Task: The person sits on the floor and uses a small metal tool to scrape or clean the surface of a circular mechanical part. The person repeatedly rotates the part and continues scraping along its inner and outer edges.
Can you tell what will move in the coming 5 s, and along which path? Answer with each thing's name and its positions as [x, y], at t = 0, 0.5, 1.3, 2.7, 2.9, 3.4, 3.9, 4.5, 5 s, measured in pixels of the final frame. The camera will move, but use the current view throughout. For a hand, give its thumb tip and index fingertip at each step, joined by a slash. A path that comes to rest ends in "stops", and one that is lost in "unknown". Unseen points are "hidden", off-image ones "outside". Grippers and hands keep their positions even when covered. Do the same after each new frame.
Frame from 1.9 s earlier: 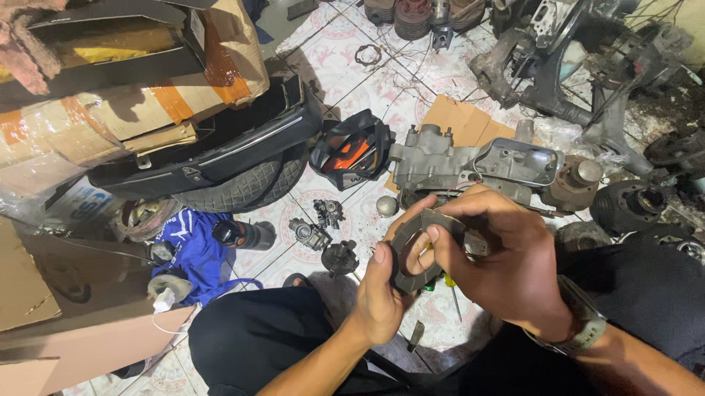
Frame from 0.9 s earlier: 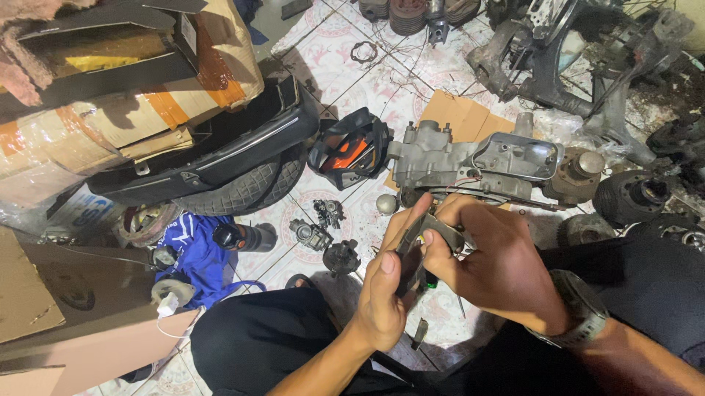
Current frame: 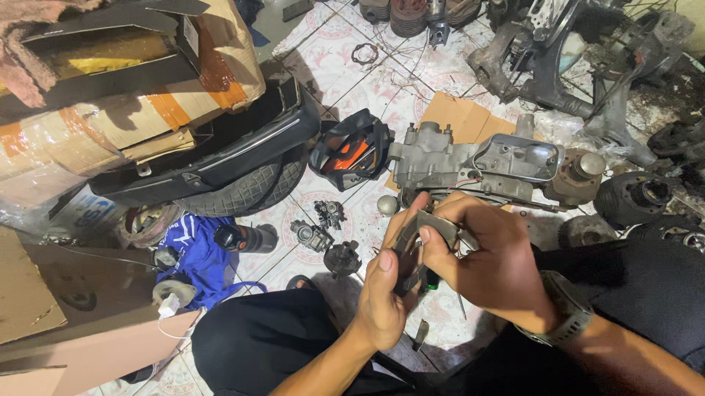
right hand: [428, 233]/[435, 241] [426, 233]/[427, 252] [425, 232]/[437, 248] [419, 240]/[436, 250] [420, 239]/[434, 247] [419, 236]/[438, 251] [419, 235]/[437, 253] [416, 236]/[438, 256] [419, 233]/[436, 250]

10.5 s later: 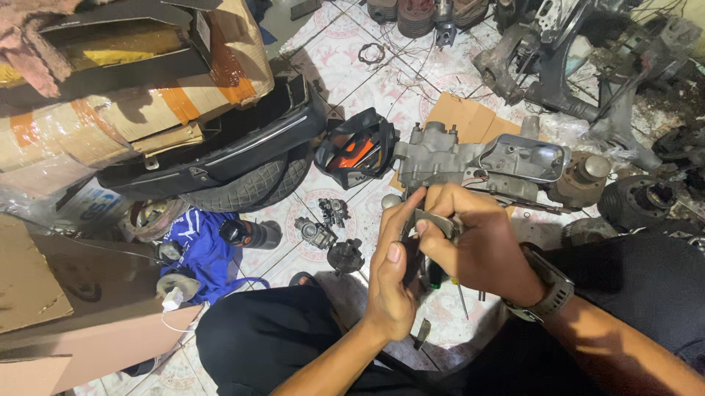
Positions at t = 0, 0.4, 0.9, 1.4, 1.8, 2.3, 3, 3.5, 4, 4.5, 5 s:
dark ring-shaped clutch plate: [411, 249] [415, 251] [415, 250] [413, 249] [421, 245] [430, 250] [427, 246] [418, 243] [412, 243] stops
small flat gray scraper piece: [435, 222] [440, 214] [440, 215] [436, 220] [497, 170] [468, 189] [499, 180] [482, 209] [474, 218] [430, 223] [427, 222]
left hand: [395, 250]/[422, 200] [400, 254]/[424, 203] [397, 253]/[424, 202] [395, 251]/[422, 199] [385, 237]/[441, 204] [389, 228]/[454, 216] [383, 236]/[451, 223] [374, 233]/[444, 219] [369, 231]/[432, 217] [379, 233]/[437, 209] [387, 235]/[437, 212]
right hand: [419, 229]/[444, 241] [423, 220]/[448, 234] [424, 222]/[447, 234] [420, 228]/[445, 238] [480, 173]/[492, 185] [431, 232]/[439, 184] [489, 180]/[469, 174] [476, 218]/[463, 219] [467, 235]/[462, 227] [425, 233]/[429, 239] [418, 230]/[434, 250]

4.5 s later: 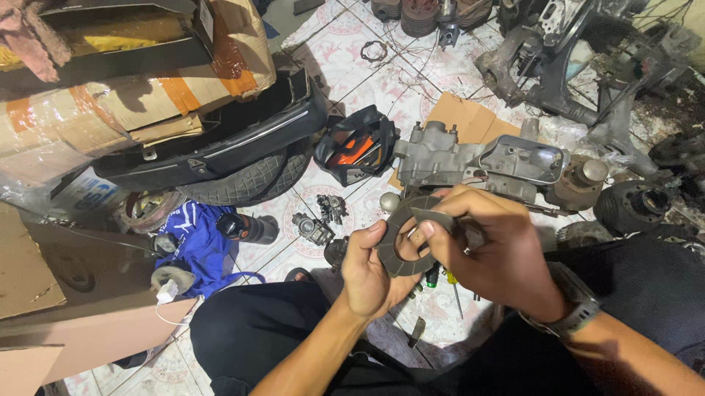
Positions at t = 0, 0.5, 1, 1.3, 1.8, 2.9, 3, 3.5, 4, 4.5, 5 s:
left hand: [381, 228]/[440, 206] [388, 231]/[439, 210] [398, 235]/[444, 222] [396, 237]/[441, 230] [397, 235]/[429, 237] [400, 235]/[432, 238] [398, 234]/[425, 244] [395, 236]/[429, 235] [399, 236]/[431, 237] [398, 236]/[434, 233] [396, 236]/[436, 221]
right hand: [428, 229]/[432, 234] [422, 225]/[437, 246] [424, 223]/[449, 246] [420, 230]/[447, 244] [422, 233]/[450, 249] [423, 227]/[446, 246] [424, 236]/[452, 249] [423, 233]/[453, 247] [424, 234]/[450, 245] [424, 234]/[451, 244] [421, 231]/[442, 246]

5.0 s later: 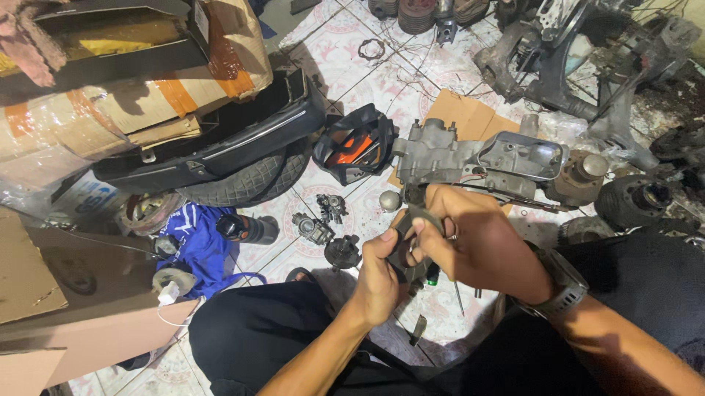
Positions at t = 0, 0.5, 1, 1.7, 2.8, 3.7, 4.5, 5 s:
dark ring-shaped clutch plate: [411, 245] [412, 246] [413, 245] [424, 252] [413, 242] [407, 241] [402, 242] [401, 243]
small flat gray scraper piece: [427, 218] [429, 215] [428, 209] [461, 201] [438, 221] [417, 226] [424, 228] [424, 237]
left hand: [392, 235]/[432, 219] [396, 234]/[435, 226] [393, 234]/[430, 222] [392, 227]/[446, 230] [380, 220]/[445, 221] [379, 223]/[430, 223] [382, 228]/[429, 196] [379, 230]/[431, 200]
right hand: [416, 230]/[437, 245] [417, 224]/[445, 239] [418, 224]/[441, 233] [450, 202]/[435, 202] [425, 227]/[425, 227] [406, 232]/[412, 253] [412, 229]/[410, 226] [408, 237]/[418, 241]

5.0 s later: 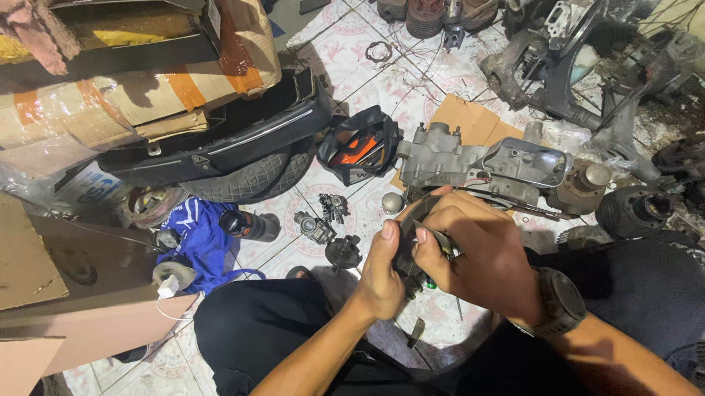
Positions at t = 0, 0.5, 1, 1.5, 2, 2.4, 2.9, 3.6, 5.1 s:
small flat gray scraper piece: [436, 236] [443, 239] [442, 238] [443, 238] [441, 237] [441, 239] [441, 239] [440, 236] [428, 224]
left hand: [392, 228]/[443, 201] [393, 230]/[437, 213] [393, 231]/[433, 239] [393, 233]/[440, 223] [393, 232]/[440, 232] [394, 232]/[442, 227] [394, 234]/[441, 225] [396, 230]/[441, 237] [384, 223]/[438, 210]
right hand: [421, 236]/[430, 240] [423, 235]/[433, 239] [422, 233]/[434, 234] [423, 231]/[437, 237] [421, 235]/[433, 235] [423, 234]/[439, 241] [423, 234]/[439, 239] [423, 230]/[443, 237] [416, 230]/[415, 232]

